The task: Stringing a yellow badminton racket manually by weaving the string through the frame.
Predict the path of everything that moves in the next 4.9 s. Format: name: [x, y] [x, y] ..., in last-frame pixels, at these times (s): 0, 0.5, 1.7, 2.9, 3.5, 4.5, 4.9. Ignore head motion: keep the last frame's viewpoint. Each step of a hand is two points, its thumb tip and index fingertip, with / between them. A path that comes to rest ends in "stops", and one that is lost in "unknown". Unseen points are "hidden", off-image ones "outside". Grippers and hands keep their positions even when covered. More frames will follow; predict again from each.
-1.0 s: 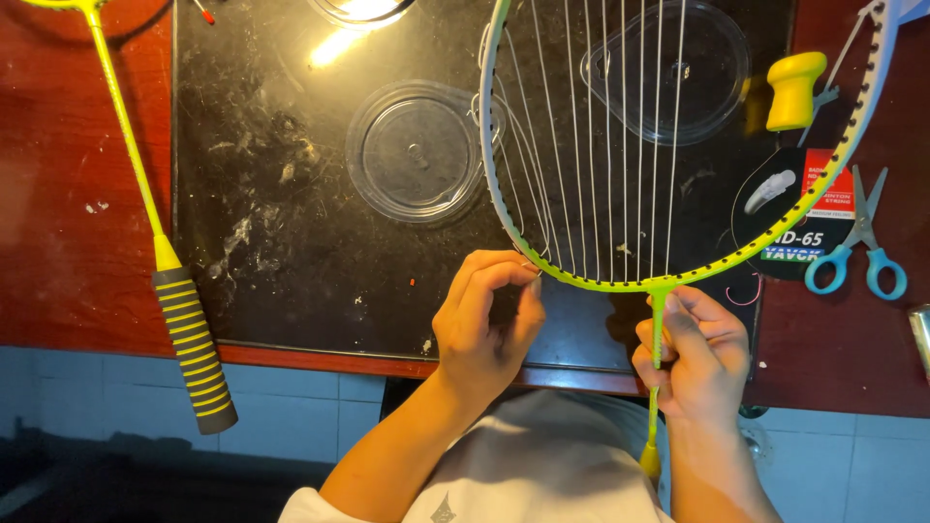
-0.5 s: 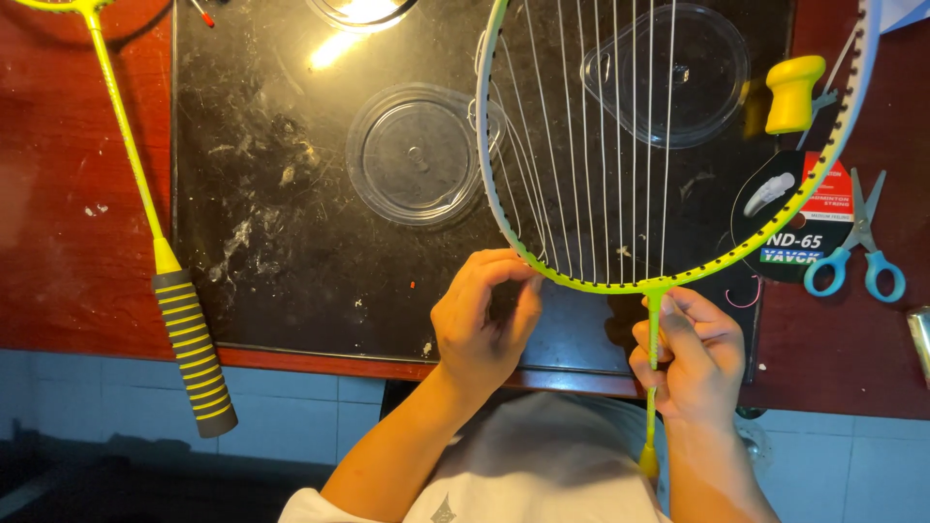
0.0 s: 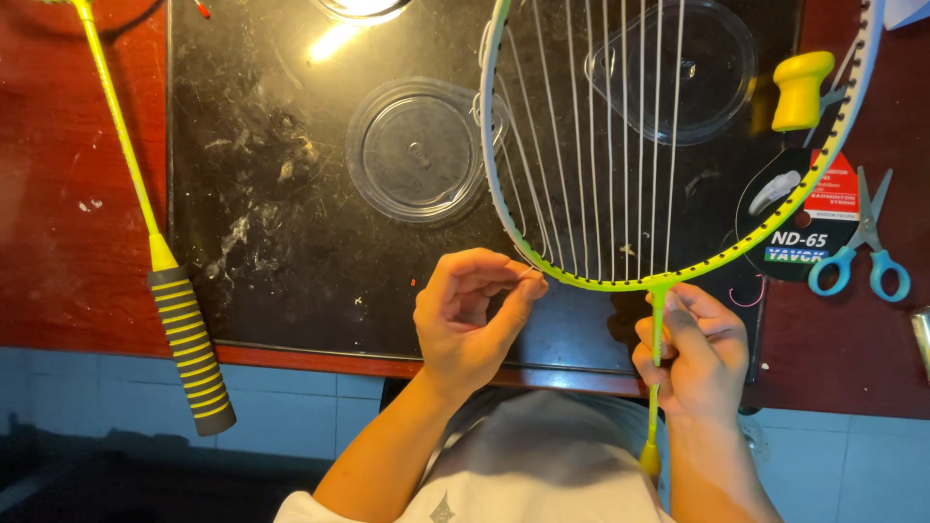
yellow and white partly strung badminton racket: [668, 189] [673, 185] [662, 181] [653, 180] [649, 176] [645, 179] [624, 180]
white racket string: [535, 269] [530, 263] [527, 264] [527, 268] [533, 270] [540, 264] [522, 245]
left hand: [529, 291]/[505, 262] [533, 283]/[506, 249] [540, 281]/[508, 239] [538, 283]/[496, 273] [531, 289]/[537, 271] [533, 280]/[536, 264] [533, 264]/[529, 253]
right hand: [671, 295]/[654, 301] [671, 292]/[656, 296] [667, 289]/[651, 290] [665, 292]/[651, 292] [663, 290]/[648, 285] [662, 293]/[649, 285] [647, 295]/[635, 288]

